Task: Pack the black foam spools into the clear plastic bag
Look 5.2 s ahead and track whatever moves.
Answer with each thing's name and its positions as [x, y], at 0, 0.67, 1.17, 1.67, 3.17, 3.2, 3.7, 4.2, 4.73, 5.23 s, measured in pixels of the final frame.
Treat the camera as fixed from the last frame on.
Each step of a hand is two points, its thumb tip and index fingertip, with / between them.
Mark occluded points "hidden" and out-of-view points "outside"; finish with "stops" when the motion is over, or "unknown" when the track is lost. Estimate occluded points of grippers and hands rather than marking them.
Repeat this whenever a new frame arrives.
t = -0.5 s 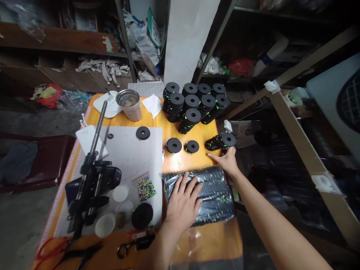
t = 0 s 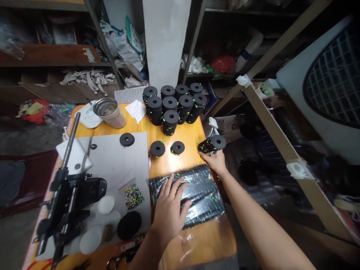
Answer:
clear plastic bag of spools: [188, 204] [188, 204] [188, 204] [188, 204] [209, 262] [209, 261] [196, 232] [195, 226] [197, 223] [195, 222]
stack of black foam spools: [212, 145] [219, 159] [239, 250] outside [220, 252] [219, 250] [215, 234] [218, 230] [215, 221] [216, 222]
left hand: [187, 201]/[188, 186] [223, 162]/[198, 143] outside/[219, 193] outside outside outside [199, 242]/[210, 233] [190, 234]/[197, 240] [193, 231]/[201, 237] [192, 229]/[201, 235]
right hand: [201, 153]/[210, 144] [211, 162]/[219, 147] outside/[227, 197] outside [202, 259]/[231, 240] [201, 257]/[231, 239] [197, 237]/[229, 231] [199, 236]/[235, 228] [198, 228]/[227, 222] outside/[250, 268]

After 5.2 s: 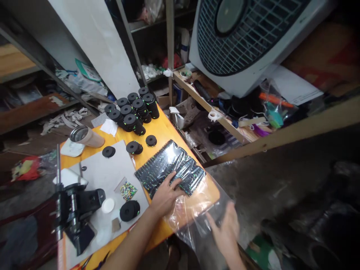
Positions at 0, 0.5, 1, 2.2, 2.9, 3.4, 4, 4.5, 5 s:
stack of black foam spools: [151, 106] [151, 106] [153, 106] [156, 105] [171, 125] [168, 126] [163, 129] [161, 128] [161, 127]
right hand: [210, 214]/[230, 202] [168, 136]/[171, 122] [152, 117]/[156, 103] [152, 116]/[156, 109] [167, 134]/[171, 129] unknown

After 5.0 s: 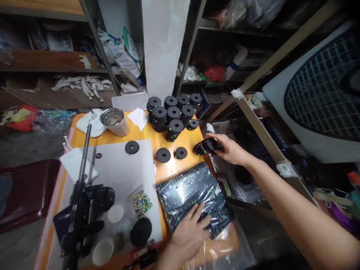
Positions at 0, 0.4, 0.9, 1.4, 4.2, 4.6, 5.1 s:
right hand: [217, 150]/[207, 135] [214, 150]/[203, 135] [212, 153]/[207, 137] [211, 148]/[210, 137] [205, 155]/[210, 140] [211, 151]/[212, 140] [205, 149]/[206, 140]

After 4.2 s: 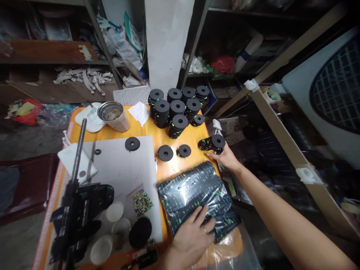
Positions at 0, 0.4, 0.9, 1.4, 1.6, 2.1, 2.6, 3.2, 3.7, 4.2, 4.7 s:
small black foam spool: [199, 119] [199, 119] [199, 119] [199, 119] [199, 119] [199, 119] [199, 119] [199, 119] [199, 119] [198, 118] [223, 126]
right hand: [210, 154]/[217, 137] [218, 150]/[220, 138] [212, 147]/[213, 138] [208, 150]/[213, 137] [209, 150]/[213, 138] [211, 147]/[213, 138] [211, 150]/[213, 138] [208, 151]/[213, 137] [204, 152]/[211, 135] [196, 125]/[198, 116] [226, 127]/[223, 118]

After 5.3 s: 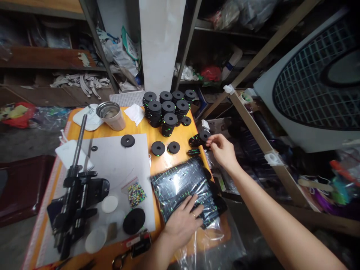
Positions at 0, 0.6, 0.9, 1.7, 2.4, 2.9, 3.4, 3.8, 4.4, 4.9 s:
stack of black foam spools: [200, 139] [200, 139] [200, 139] [201, 137] [200, 138] [200, 138] [200, 136] [198, 142] [198, 147] [256, 220]
single black foam spool: [174, 148] [174, 148] [174, 147] [207, 134] [206, 135] [204, 134] [205, 134] [202, 144] [198, 150] [282, 244]
right hand: [211, 145]/[207, 141] [183, 155]/[178, 147] [172, 153]/[171, 139] [203, 141]/[204, 128] [194, 148]/[197, 139] [189, 144]/[197, 134] [204, 133]/[198, 127] [201, 145]/[194, 134] [198, 151]/[195, 137] [285, 246]/[242, 191]

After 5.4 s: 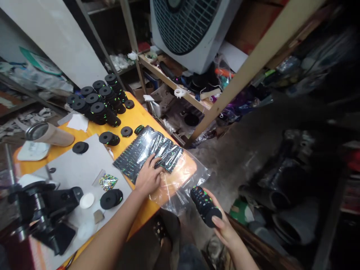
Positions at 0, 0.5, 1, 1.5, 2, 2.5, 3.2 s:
stack of black foam spools: [205, 206] [192, 196] [175, 194] [167, 196] [165, 193] [166, 186] [167, 181]
single black foam spool: [213, 218] [203, 203] hidden hidden hidden hidden hidden
left hand: [158, 173]/[163, 173] [158, 173]/[164, 173] [159, 173]/[165, 173] [160, 173]/[166, 173] [158, 171]/[163, 169] [156, 191]/[156, 191] [157, 204]/[160, 211]
right hand: [217, 220]/[207, 191] [209, 204]/[186, 178] [174, 210]/[175, 176] [168, 203]/[172, 177] [163, 203]/[174, 176] [161, 198]/[177, 172] [160, 194]/[178, 169]

